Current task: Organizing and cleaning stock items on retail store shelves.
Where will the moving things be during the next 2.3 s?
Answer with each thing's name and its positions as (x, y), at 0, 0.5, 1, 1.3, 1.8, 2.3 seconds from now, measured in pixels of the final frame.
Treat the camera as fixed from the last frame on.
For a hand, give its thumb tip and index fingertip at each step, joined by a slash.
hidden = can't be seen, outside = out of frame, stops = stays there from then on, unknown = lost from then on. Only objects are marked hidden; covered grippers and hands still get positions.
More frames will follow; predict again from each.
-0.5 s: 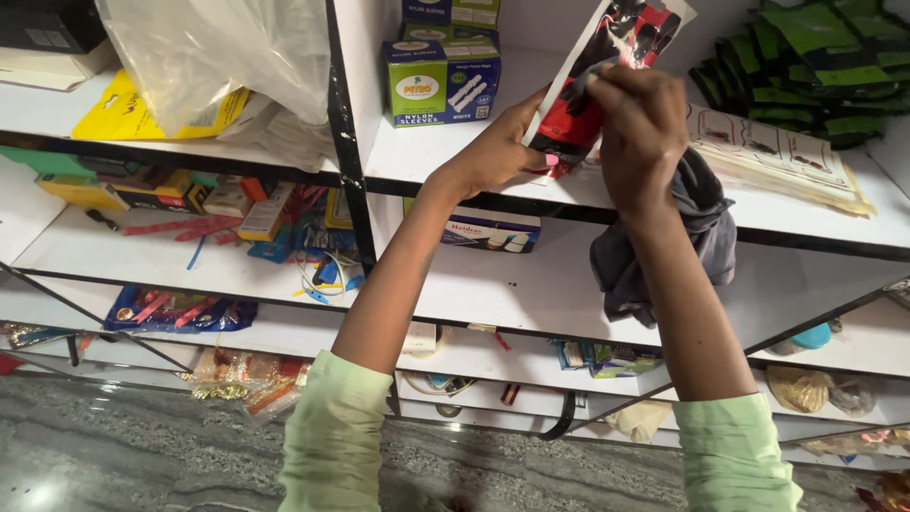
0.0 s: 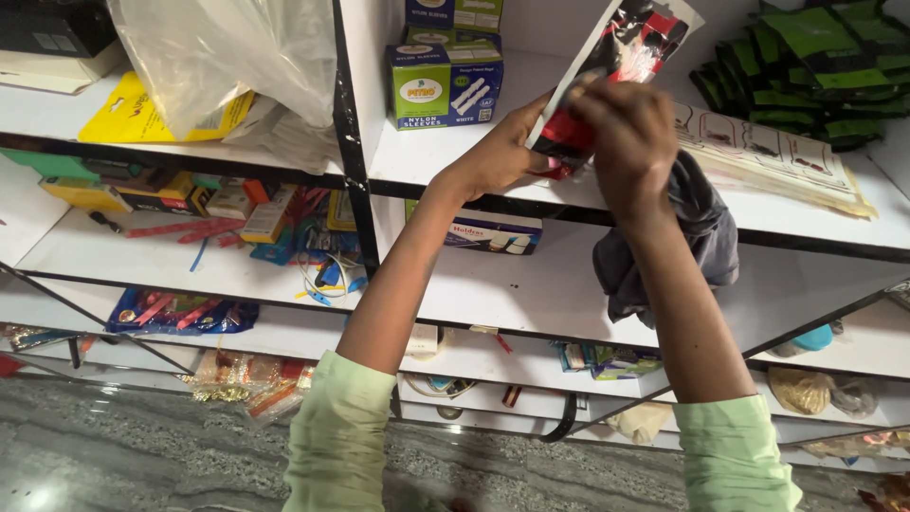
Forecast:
red and black plastic packet: (609, 74) (602, 68) (588, 76) (594, 81) (604, 103) (608, 106)
dark grey cloth: (682, 235) (679, 240) (658, 237) stops
left hand: (559, 166)/(571, 82) (557, 162)/(565, 71) (554, 155)/(566, 68) (570, 136)/(575, 77) (537, 142)/(578, 106) (542, 148)/(582, 109)
right hand: (586, 111)/(574, 93) (598, 112)/(589, 98) (622, 94)/(627, 79) (616, 96)/(624, 80) (604, 111)/(613, 112) (614, 106)/(620, 103)

